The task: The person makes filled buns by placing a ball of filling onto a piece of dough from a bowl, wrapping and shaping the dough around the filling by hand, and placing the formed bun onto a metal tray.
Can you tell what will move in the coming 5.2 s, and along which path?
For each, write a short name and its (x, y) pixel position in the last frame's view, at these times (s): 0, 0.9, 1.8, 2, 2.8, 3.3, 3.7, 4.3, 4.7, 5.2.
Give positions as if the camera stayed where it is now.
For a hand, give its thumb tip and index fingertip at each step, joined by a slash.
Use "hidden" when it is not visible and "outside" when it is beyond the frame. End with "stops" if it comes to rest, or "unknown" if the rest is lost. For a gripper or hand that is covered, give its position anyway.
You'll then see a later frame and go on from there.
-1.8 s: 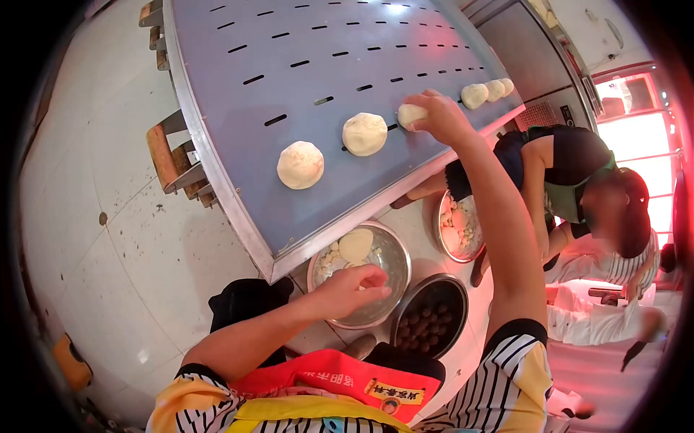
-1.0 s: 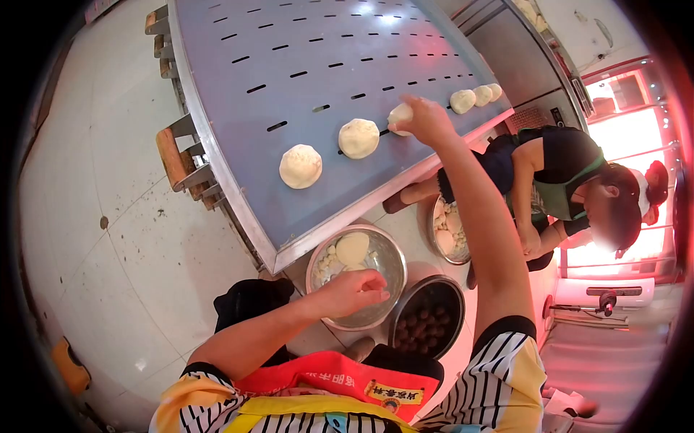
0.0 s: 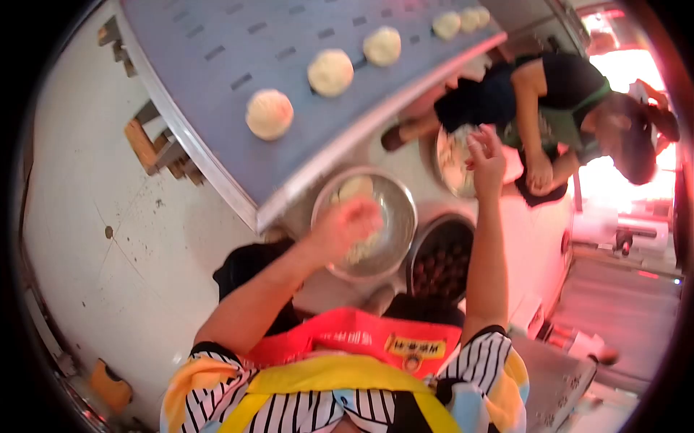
dough wrapper for a filled bun: (359, 211) (364, 216) (445, 275) (475, 327) (450, 266) (403, 229) (388, 236) (485, 297) (468, 366) (441, 383)
dark brown filling ball: hidden hidden hidden hidden hidden hidden (443, 265) (473, 288) (444, 322) (426, 343)
left hand: (377, 222)/(380, 213) (355, 189)/(357, 189) (412, 223)/(443, 236) (459, 281)/(485, 280) (440, 276)/(451, 257) (433, 235)/(437, 226) (425, 229)/(425, 229) (465, 263)/(476, 269) (449, 328)/(455, 305) (434, 355)/(443, 333)
right hand: (467, 140)/(477, 128) (364, 213)/(371, 207) (447, 257)/(453, 250) (461, 311)/(479, 290) (474, 283)/(476, 269) (455, 273)/(458, 274) (431, 268)/(442, 265) (470, 298)/(484, 281) (472, 327)/(481, 312) (449, 328)/(447, 327)

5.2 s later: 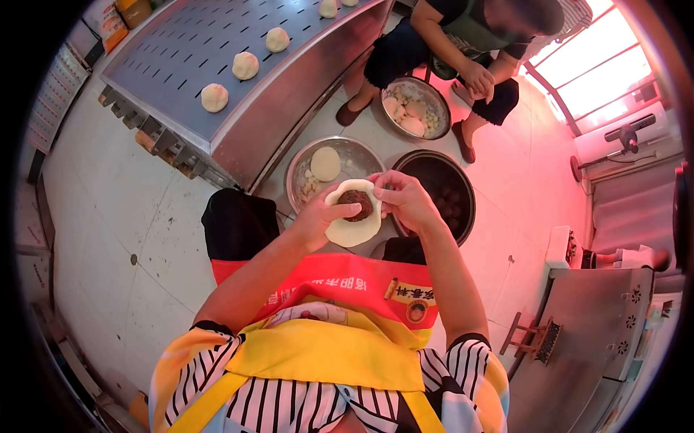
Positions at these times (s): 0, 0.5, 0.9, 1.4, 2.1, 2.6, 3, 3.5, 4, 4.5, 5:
dough wrapper for a filled bun: (354, 212) (349, 213) (351, 211) (348, 214) (340, 211) (344, 214) (341, 217) (342, 221) (345, 212) (346, 212) (349, 207)
dark brown filling ball: (355, 205) (351, 207) (354, 206) (350, 210) (341, 211) (343, 212) (341, 214) (345, 210) (348, 206) (347, 205) (354, 201)
left hand: (358, 207)/(367, 189) (354, 207)/(356, 189) (355, 205)/(357, 185) (350, 209)/(352, 192) (338, 207)/(345, 193) (342, 207)/(350, 196) (342, 205)/(345, 198) (346, 207)/(351, 198) (346, 202)/(354, 194) (344, 212)/(347, 196) (331, 191)/(348, 186)
right hand: (376, 187)/(377, 189) (371, 198)/(372, 193) (369, 198)/(370, 193) (364, 205)/(366, 201) (355, 212)/(359, 207) (355, 215)/(358, 210) (355, 216)/(357, 214) (351, 220)/(353, 215) (356, 218)/(363, 211) (357, 213)/(359, 208) (358, 207)/(360, 205)

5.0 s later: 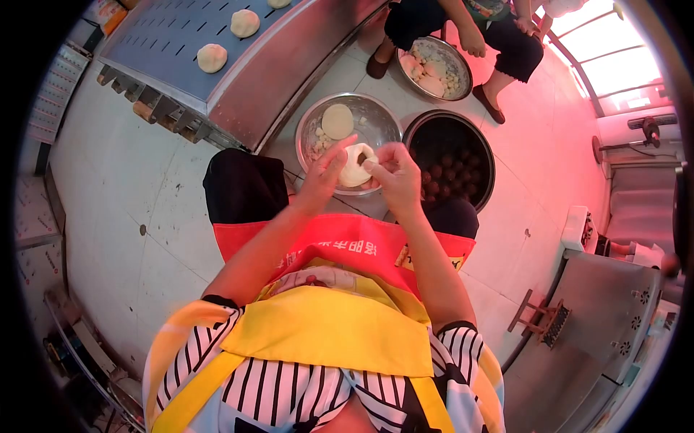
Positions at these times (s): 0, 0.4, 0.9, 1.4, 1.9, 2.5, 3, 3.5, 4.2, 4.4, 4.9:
dough wrapper for a filled bun: (357, 166) (353, 175) (343, 184) (348, 177) (351, 171) (358, 173) (352, 175) (358, 175) (352, 176) (351, 169) (353, 175)
left hand: (336, 148)/(357, 142) (337, 141)/(361, 158) (351, 142)/(362, 174) (333, 144)/(354, 161) (338, 136)/(362, 151) (336, 128)/(368, 141) (349, 131)/(374, 152) (349, 136)/(373, 147) (343, 131)/(368, 151) (334, 132)/(362, 148) (341, 137)/(368, 153)
right hand: (367, 166)/(369, 163) (361, 176)/(363, 172) (351, 186)/(352, 182) (352, 173)/(355, 165) (353, 176)/(374, 130) (338, 166)/(348, 137) (334, 174)/(340, 158) (340, 166)/(348, 144) (336, 165)/(339, 141) stops

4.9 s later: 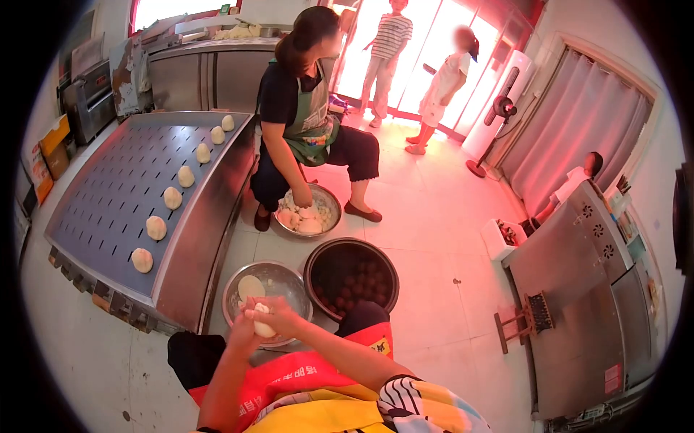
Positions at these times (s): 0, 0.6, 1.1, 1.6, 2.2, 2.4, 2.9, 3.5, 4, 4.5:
dough wrapper for a filled bun: (262, 320) (263, 322) (262, 316) (264, 319) (261, 322) (261, 320) (253, 319) (242, 301) (231, 291) (246, 295)
left hand: (244, 300)/(266, 303) (248, 304)/(266, 303) (241, 301)/(258, 295) (252, 299)/(269, 301) (247, 302)/(269, 306) (239, 298)/(260, 300) (237, 296)/(264, 305) (234, 295)/(234, 278) (242, 300)/(224, 280) (221, 284)/(249, 285)
right hand: (248, 316)/(246, 306) (250, 317)/(244, 306) (249, 312)/(244, 301) (249, 312)/(245, 307) (248, 315)/(246, 309) (248, 318)/(247, 292) (251, 318)/(258, 311) (249, 285)/(250, 282) (261, 246)/(267, 262) (243, 314)/(237, 279)

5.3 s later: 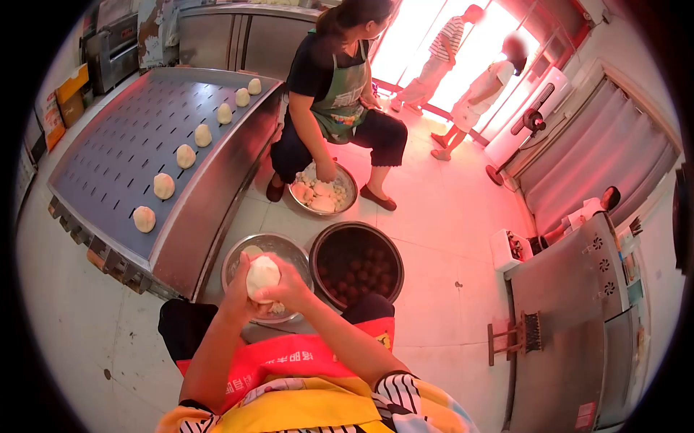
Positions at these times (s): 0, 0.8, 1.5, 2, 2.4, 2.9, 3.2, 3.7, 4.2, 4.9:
dough wrapper for a filled bun: (262, 278) (255, 276) (255, 280) (256, 283) (258, 293) (252, 293) (254, 291) (254, 288) (250, 290) (128, 197)
left hand: (234, 252)/(270, 265) (226, 258)/(255, 262) (231, 258)/(256, 263) (234, 275)/(249, 261) (235, 263)/(261, 268) (232, 268)/(255, 268) (235, 267)/(259, 270) (222, 264)/(259, 271) (224, 268)/(253, 267) (209, 259)/(227, 260)
right hand: (253, 290)/(254, 261) (241, 289)/(254, 257) (240, 297)/(245, 263) (243, 299)/(248, 267) (245, 304)/(243, 276) (239, 311)/(243, 275) (241, 299)/(242, 271) (242, 306)/(239, 272) (248, 307)/(231, 278) (124, 206)/(121, 190)

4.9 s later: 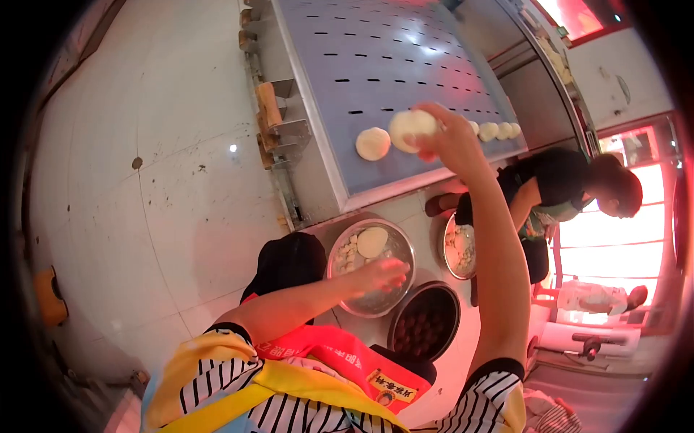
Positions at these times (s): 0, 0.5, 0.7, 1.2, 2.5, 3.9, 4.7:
dough wrapper for a filled bun: (413, 130) (353, 96) (353, 98) (350, 99) (352, 96) stops
flat round dough wrapper: (372, 241) (372, 241) (372, 241) (372, 241) (372, 241) (375, 239) (464, 290)
left hand: (406, 265)/(408, 273) (394, 262)/(391, 260) (391, 261)/(389, 258) (391, 269)/(388, 267) (392, 273)/(389, 268) (395, 283)/(402, 268) (455, 254)/(465, 272)
right hand: (411, 140)/(414, 112) (352, 102)/(346, 82) (354, 103)/(346, 86) (349, 109)/(340, 92) (350, 106)/(355, 69) (373, 241)/(381, 240) (469, 298)/(469, 292)

